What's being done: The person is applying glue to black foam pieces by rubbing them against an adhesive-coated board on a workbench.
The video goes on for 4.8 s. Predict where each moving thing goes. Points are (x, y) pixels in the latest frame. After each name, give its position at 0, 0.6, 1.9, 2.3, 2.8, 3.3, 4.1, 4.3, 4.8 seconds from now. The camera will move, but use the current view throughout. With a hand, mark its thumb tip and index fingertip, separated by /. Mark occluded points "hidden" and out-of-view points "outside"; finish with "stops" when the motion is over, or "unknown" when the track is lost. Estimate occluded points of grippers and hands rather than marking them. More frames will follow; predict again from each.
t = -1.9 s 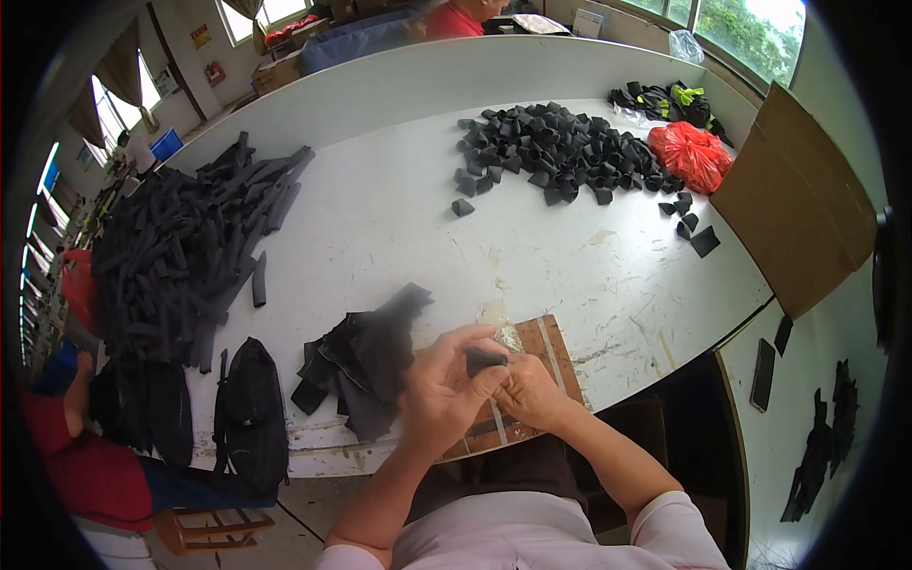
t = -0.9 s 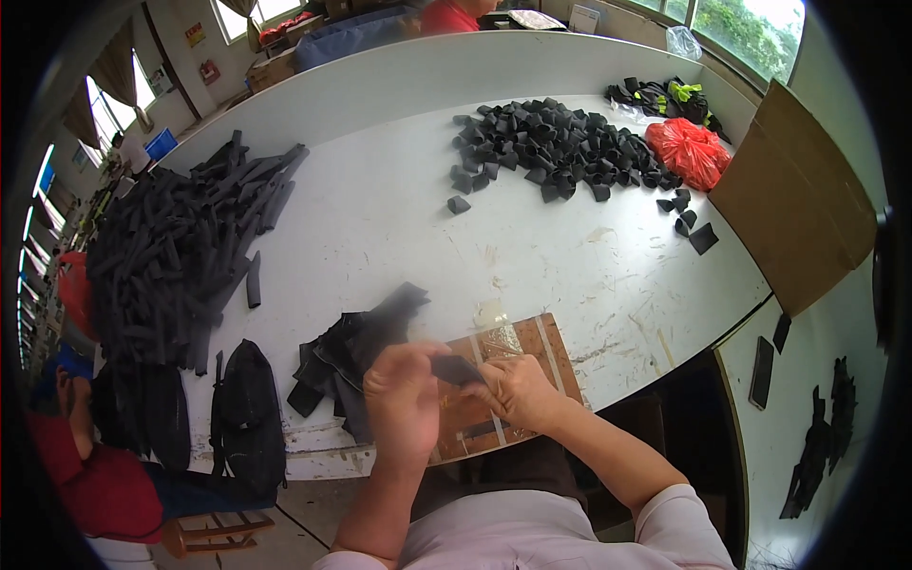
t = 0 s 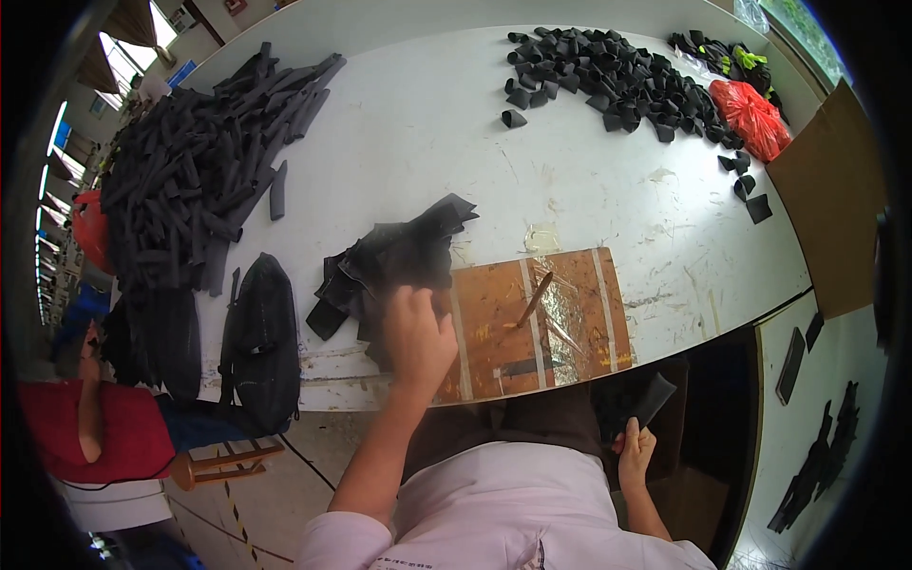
black fabric sleeve piece: (403, 278) (505, 339) (518, 384) (527, 302) (493, 270) (526, 287) (524, 284) (528, 292) (535, 298)
left hand: (442, 317)/(428, 295) (488, 363)/(482, 363) (520, 400)/(515, 356) (503, 277)/(518, 269) (469, 265)/(483, 239) (522, 290)/(520, 281) (560, 294)/(557, 279) (547, 297)/(537, 280) (542, 300)/(550, 280)
right hand: (636, 418)/(622, 438) (507, 385)/(512, 377) (533, 364)/(531, 371) (551, 253)/(546, 282) (517, 256)/(523, 289) (545, 296)/(551, 280) (537, 307)/(536, 302) (526, 316)/(525, 308) (532, 316)/(530, 294)

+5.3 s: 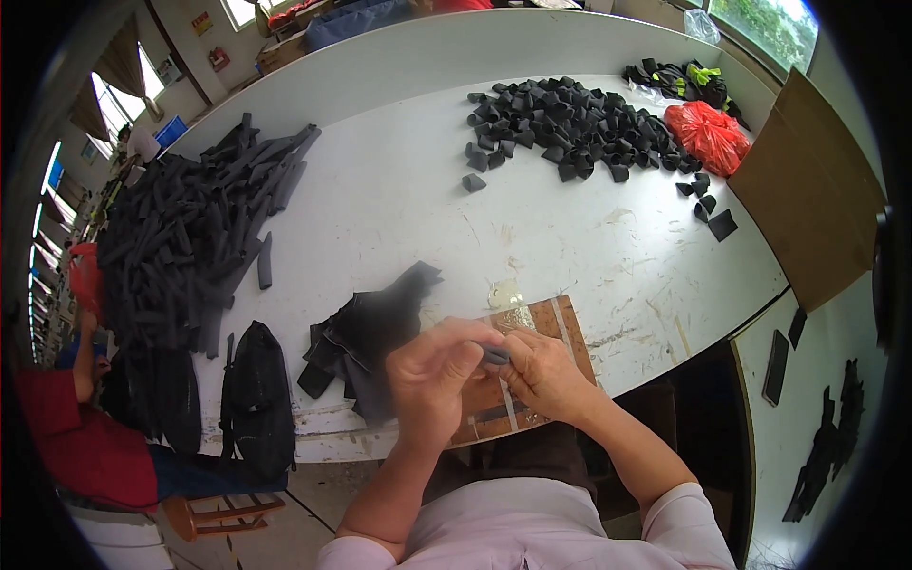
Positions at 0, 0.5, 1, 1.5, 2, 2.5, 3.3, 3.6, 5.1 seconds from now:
black fabric sleeve piece: (493, 353) (474, 351) (463, 360) (641, 306) hidden hidden hidden hidden hidden
black fabric sleeve piece: hidden hidden hidden hidden (391, 331) (388, 375) (378, 381) (384, 385) (384, 399)
left hand: (481, 353)/(487, 333) (446, 344)/(449, 342) (438, 349)/(435, 348) (388, 346)/(374, 329) (376, 331)/(375, 333) (360, 392)/(373, 375) (362, 387)/(359, 370) (369, 403)/(369, 388) (374, 425)/(376, 412)
right hand: (496, 370)/(498, 352) (486, 366)/(511, 364) (482, 372)/(496, 371) (619, 353)/(602, 379) (582, 451)/(587, 449) (401, 379)/(401, 376) (417, 381)/(389, 360) (424, 391)/(402, 373) (418, 411)/(392, 398)

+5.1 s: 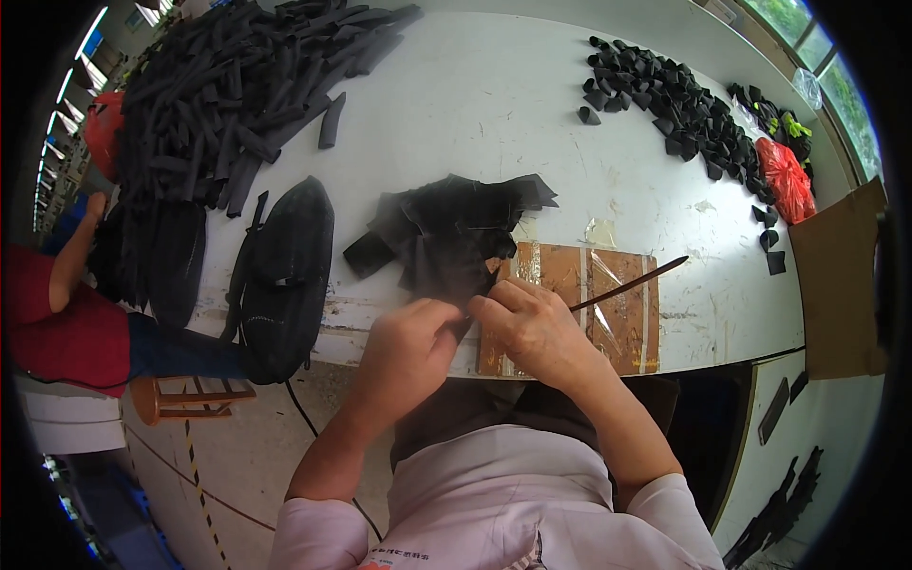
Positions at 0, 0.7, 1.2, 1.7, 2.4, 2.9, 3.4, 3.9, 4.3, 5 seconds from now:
black fabric sleeve piece: (467, 302) (500, 300) (531, 307) (611, 316) (642, 313) (639, 330) (685, 304) (620, 270) (647, 289) (634, 288)
left hand: (445, 330)/(455, 315) (501, 319)/(492, 297) (521, 316)/(522, 305) (600, 342)/(600, 317) (632, 341)/(626, 301) (626, 332)/(632, 308) (683, 290)/(688, 256) (597, 253)/(605, 244) (620, 270)/(624, 243) (624, 280)/(630, 268)
right hand: (499, 326)/(480, 304) (520, 321)/(521, 310) (547, 323)/(547, 332) (615, 328)/(614, 331) (661, 324)/(663, 327) (643, 322)/(653, 325) (713, 264)/(694, 288) (629, 258)/(626, 272) (623, 246)/(626, 272) (643, 271)/(630, 270)

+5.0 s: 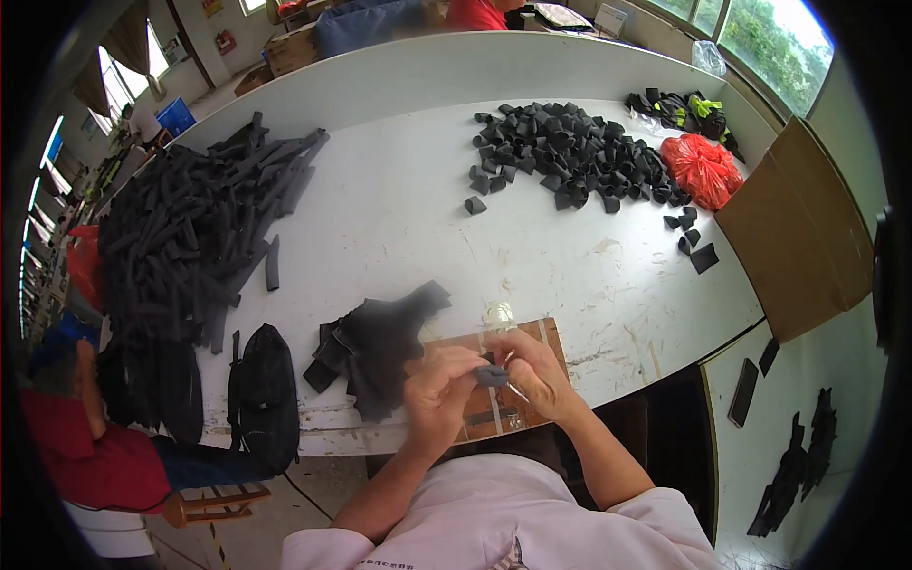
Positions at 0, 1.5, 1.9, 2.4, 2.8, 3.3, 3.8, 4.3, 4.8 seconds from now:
black fabric sleeve piece: (490, 375) (463, 368) (607, 403) hidden hidden hidden hidden hidden hidden
black fabric sleeve piece: hidden hidden (421, 298) (414, 278) (455, 424) (490, 418) (485, 426) (485, 441) (481, 449)
left hand: (473, 375)/(480, 364) (432, 358)/(444, 354) (414, 290)/(401, 279) (403, 285)/(401, 279) (434, 427)/(437, 418) (450, 426)/(457, 421) (456, 427)/(459, 420) (462, 442)/(463, 438) (455, 448)/(455, 441)
right hand: (495, 360)/(495, 357) (476, 384)/(491, 380) (587, 424)/(585, 447) (566, 453)/(574, 455) (457, 438)/(468, 417) (504, 431)/(500, 417) (498, 436)/(494, 421) (476, 454)/(472, 444) (488, 450)/(490, 445)

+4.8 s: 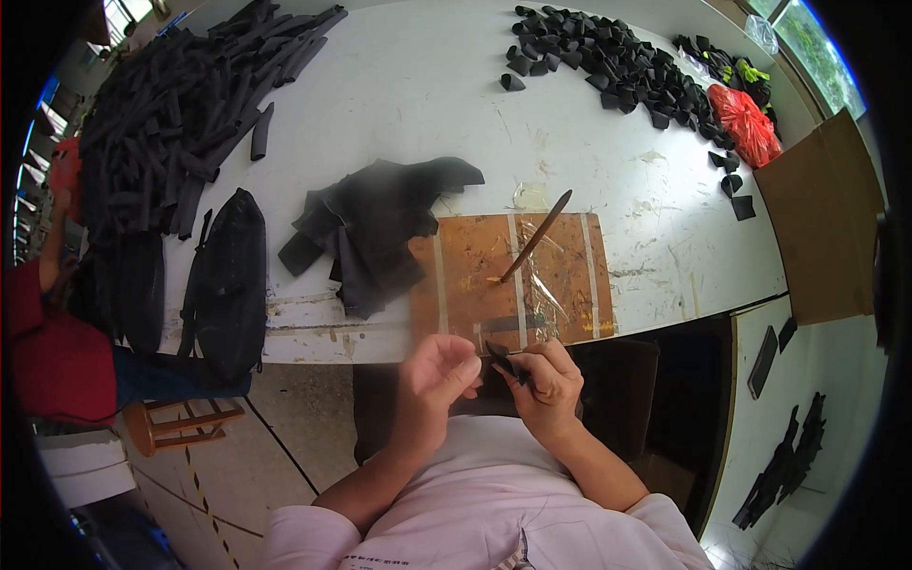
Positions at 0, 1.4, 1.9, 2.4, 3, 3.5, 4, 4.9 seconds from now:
black fabric sleeve piece: (503, 365) (493, 327) (485, 336) (489, 389) (544, 206) (530, 234) (518, 233) (544, 228)
left hand: (472, 359)/(470, 349) (471, 359)/(469, 356) (460, 353)/(461, 334) (486, 403)/(499, 356) (506, 185)/(530, 171) (519, 226)/(513, 200) (500, 232)/(510, 204) (555, 248)/(551, 239)
right hand: (508, 368)/(514, 360) (483, 362)/(488, 350) (486, 358)/(486, 361) (507, 357)/(500, 364) (575, 179)/(571, 220) (528, 205)/(527, 231) (522, 219)/(522, 245) (522, 266)/(522, 262)

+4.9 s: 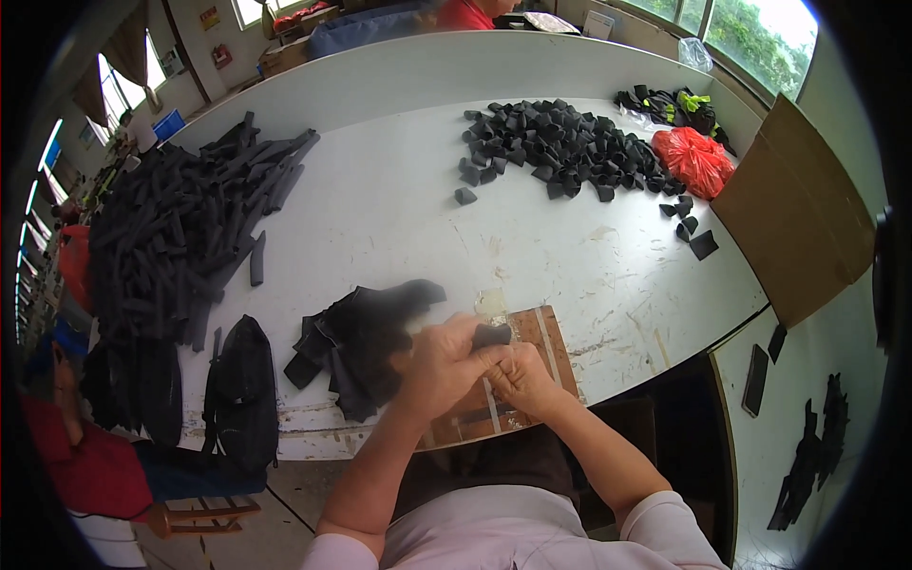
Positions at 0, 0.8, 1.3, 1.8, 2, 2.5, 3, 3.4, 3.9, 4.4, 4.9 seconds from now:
black fabric sleeve piece: (492, 336) (457, 350) (613, 344) hidden hidden hidden hidden hidden hidden hidden hidden
black fabric sleeve piece: hidden hidden (418, 298) (392, 254) (371, 305) (477, 449) (473, 464) (470, 423) (428, 406) (450, 412) (469, 426)
left hand: (500, 352)/(496, 346) (411, 328)/(428, 328) (413, 288)/(400, 270) (381, 269)/(376, 268) (372, 338)/(362, 329) (431, 447)/(447, 434) (458, 459)/(460, 451) (456, 447)/(451, 446) (438, 436)/(429, 428) (422, 435)/(419, 421) (463, 435)/(459, 422)
right hand: (479, 369)/(481, 365) (465, 371)/(481, 365) (588, 382)/(581, 413) (567, 460)/(576, 461) (514, 458)/(522, 449) (487, 450)/(488, 440) (488, 459)/(489, 452) (457, 461)/(473, 428) (457, 433)/(460, 420) (455, 434)/(456, 440) (480, 423)/(484, 425)

